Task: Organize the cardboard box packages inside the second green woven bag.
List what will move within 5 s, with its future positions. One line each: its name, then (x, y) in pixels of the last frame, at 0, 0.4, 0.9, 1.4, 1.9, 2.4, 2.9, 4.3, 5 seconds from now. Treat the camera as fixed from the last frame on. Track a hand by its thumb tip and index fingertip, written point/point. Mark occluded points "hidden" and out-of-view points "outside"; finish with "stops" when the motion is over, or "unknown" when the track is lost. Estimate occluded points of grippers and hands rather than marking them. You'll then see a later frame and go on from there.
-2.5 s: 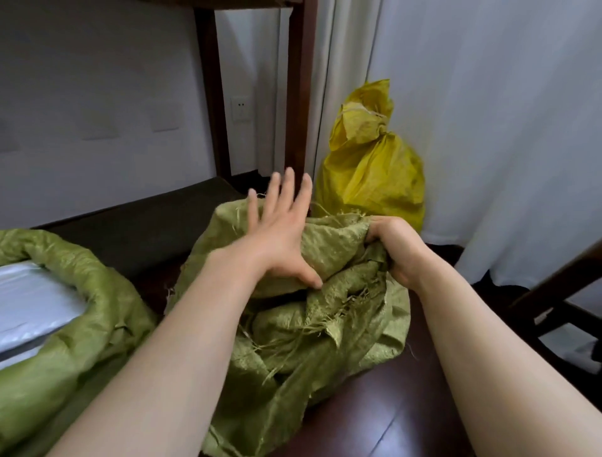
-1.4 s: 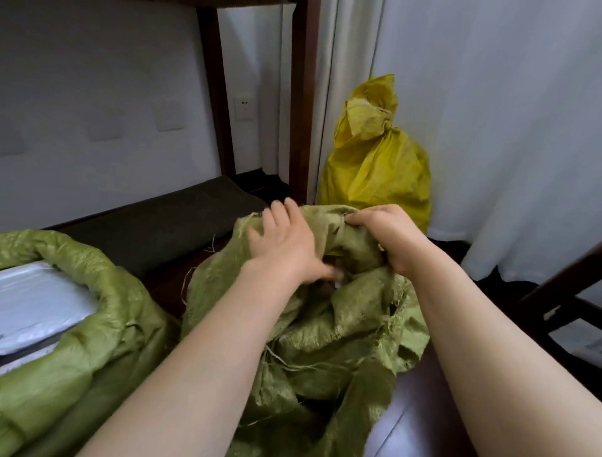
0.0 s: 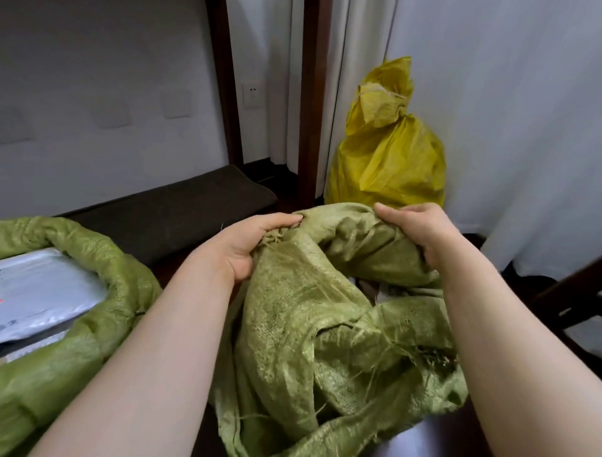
green woven bag of boxes: (334, 330) (332, 309) (324, 291) (340, 299) (339, 310) (337, 292) (379, 306) (378, 332) (379, 326)
left hand: (299, 225)/(308, 235) (267, 197)/(280, 196) (252, 234)/(232, 207) (321, 232)/(326, 209) (405, 296)/(383, 288) (338, 217)/(323, 155) (392, 210)/(387, 213) (343, 183)/(353, 219) (318, 239)/(324, 242)
right hand: (365, 209)/(376, 223) (311, 295)/(321, 250) (399, 210)/(389, 191) (422, 179)/(445, 198) (374, 238)/(378, 233) (419, 215)/(400, 213) (475, 244)/(458, 249) (376, 242)/(374, 180) (416, 202)/(409, 204)

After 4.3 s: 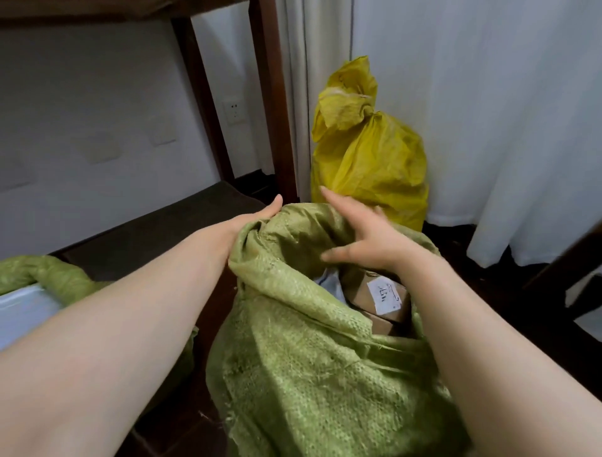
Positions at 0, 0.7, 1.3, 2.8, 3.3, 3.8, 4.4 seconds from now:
green woven bag of boxes: (329, 344) (335, 337) (305, 324) (304, 322) (294, 318) (284, 309) (287, 304)
left hand: (286, 197)/(297, 232) (265, 255)/(271, 258) (194, 225)/(202, 221) (295, 277)/(290, 219) (274, 249)/(280, 259) (289, 282)/(258, 225) (268, 273)/(283, 280)
right hand: (324, 252)/(318, 190) (370, 205)/(367, 207) (336, 227)/(317, 219) (309, 247)/(304, 234) (303, 230)/(299, 258) (313, 248)/(289, 244) (289, 255)/(321, 266)

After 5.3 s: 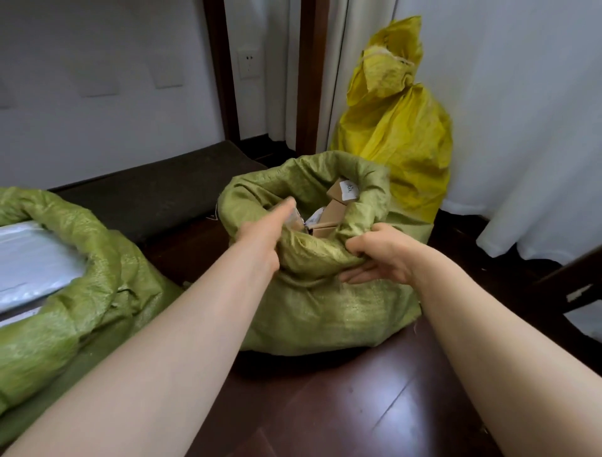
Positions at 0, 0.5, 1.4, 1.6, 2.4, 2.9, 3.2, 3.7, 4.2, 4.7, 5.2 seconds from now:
green woven bag of boxes: (320, 264) (321, 263) (326, 296) (342, 306) (317, 311) (320, 317) (310, 312) (302, 298) (301, 288) (287, 274) (300, 267)
left hand: (294, 200)/(266, 225) (242, 238)/(251, 230) (365, 210)/(380, 174) (385, 205)/(382, 198) (300, 216)/(286, 189) (243, 201)/(248, 210) (255, 238)/(229, 248) (224, 208)/(228, 215) (234, 237)/(250, 238) (293, 242)/(296, 179) (283, 277)/(299, 237)
right hand: (351, 256)/(349, 248) (352, 199)/(382, 220) (419, 237)/(421, 249) (460, 266)/(457, 269) (368, 197)/(374, 207) (315, 243)/(312, 213) (304, 222)/(315, 210) (309, 236)/(298, 220) (287, 281)/(268, 235) (324, 225)/(315, 209) (329, 226)/(350, 241)

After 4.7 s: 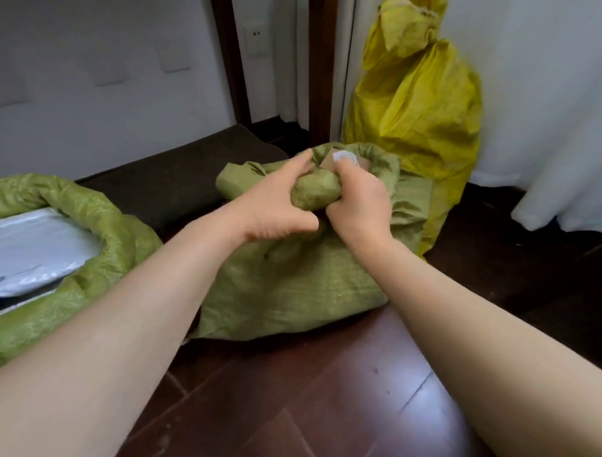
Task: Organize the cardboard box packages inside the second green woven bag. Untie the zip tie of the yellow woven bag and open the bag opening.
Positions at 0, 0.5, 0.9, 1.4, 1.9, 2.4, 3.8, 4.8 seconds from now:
green woven bag of boxes: (306, 250) (318, 244) (317, 240) (313, 243) (307, 233) (327, 236) (294, 241) (241, 201)
left hand: (311, 215)/(311, 146) (302, 255)/(317, 212) (344, 274)/(337, 215) (330, 285)/(347, 236) (291, 257)/(309, 247) (275, 232)/(283, 235) (228, 209)/(228, 234) (310, 195)/(283, 165)
right hand: (344, 195)/(333, 178) (349, 197)/(372, 214) (395, 235)/(369, 233) (410, 203)/(415, 202) (415, 196)/(422, 205) (396, 202)/(397, 211) (343, 196)/(367, 190) (352, 175)/(355, 195)

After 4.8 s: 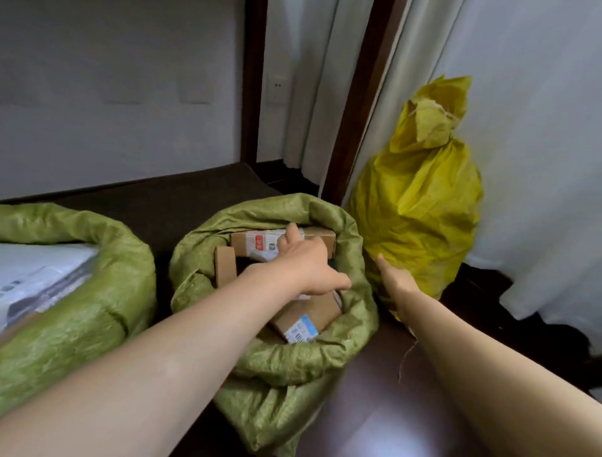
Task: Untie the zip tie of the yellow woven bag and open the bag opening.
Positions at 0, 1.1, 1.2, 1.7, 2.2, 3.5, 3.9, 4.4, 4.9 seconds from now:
yellow woven bag: (419, 203) (447, 238) (452, 247) (456, 263) (453, 284) (450, 278) (461, 286) (457, 286) (465, 286)
white zip tie: hidden (518, 168) (518, 168) (518, 168) (518, 168) (518, 168) (518, 168) (518, 168) (485, 219)
left hand: (350, 281)/(317, 238) (482, 196)/(432, 165) (497, 172)/(417, 162) (463, 177)/(473, 154) (482, 193)/(460, 166) (501, 218)/(512, 168) (504, 211)/(490, 192) (499, 217)/(482, 216) (506, 236)/(501, 225)
right hand: (378, 254)/(374, 270) (461, 266)/(450, 260) (464, 274)/(446, 269) (543, 159)/(521, 168) (458, 264)/(429, 241) (480, 207)/(473, 213) (495, 230)/(501, 214) (525, 205)/(533, 190) (503, 214)/(494, 215)

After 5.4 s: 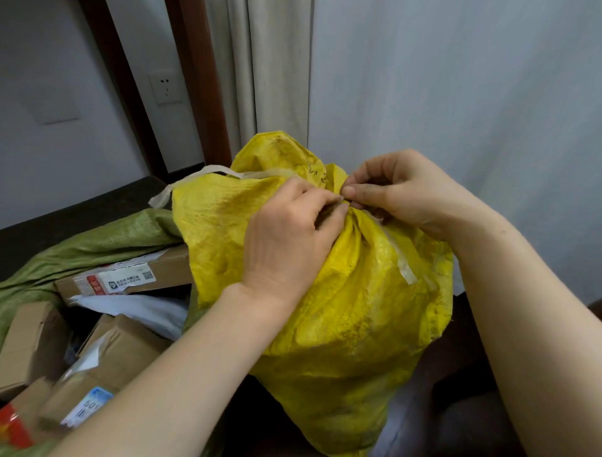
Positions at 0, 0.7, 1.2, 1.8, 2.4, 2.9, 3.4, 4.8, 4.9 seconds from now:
yellow woven bag: (334, 287) (362, 286) (362, 289) (359, 290) (350, 289) (349, 292) (348, 295) (341, 287) (344, 286)
white zip tie: (344, 200) (384, 208) (385, 206) (380, 202) (371, 196) (365, 201) (365, 192) (366, 189) (368, 187)
left hand: (343, 202)/(336, 198) (380, 212)/(375, 208) (377, 209)/(371, 208) (373, 203)/(366, 204) (367, 190)/(360, 188) (368, 215)/(364, 196) (360, 193)/(354, 192) (359, 186)/(355, 182) (363, 188)/(357, 185)
right hand: (340, 191)/(341, 195) (385, 205)/(382, 205) (383, 196)/(385, 200) (381, 190)/(386, 193) (369, 186)/(375, 191) (368, 185)/(371, 195) (377, 169)/(371, 183) (366, 177)/(367, 190) (373, 173)/(372, 186)

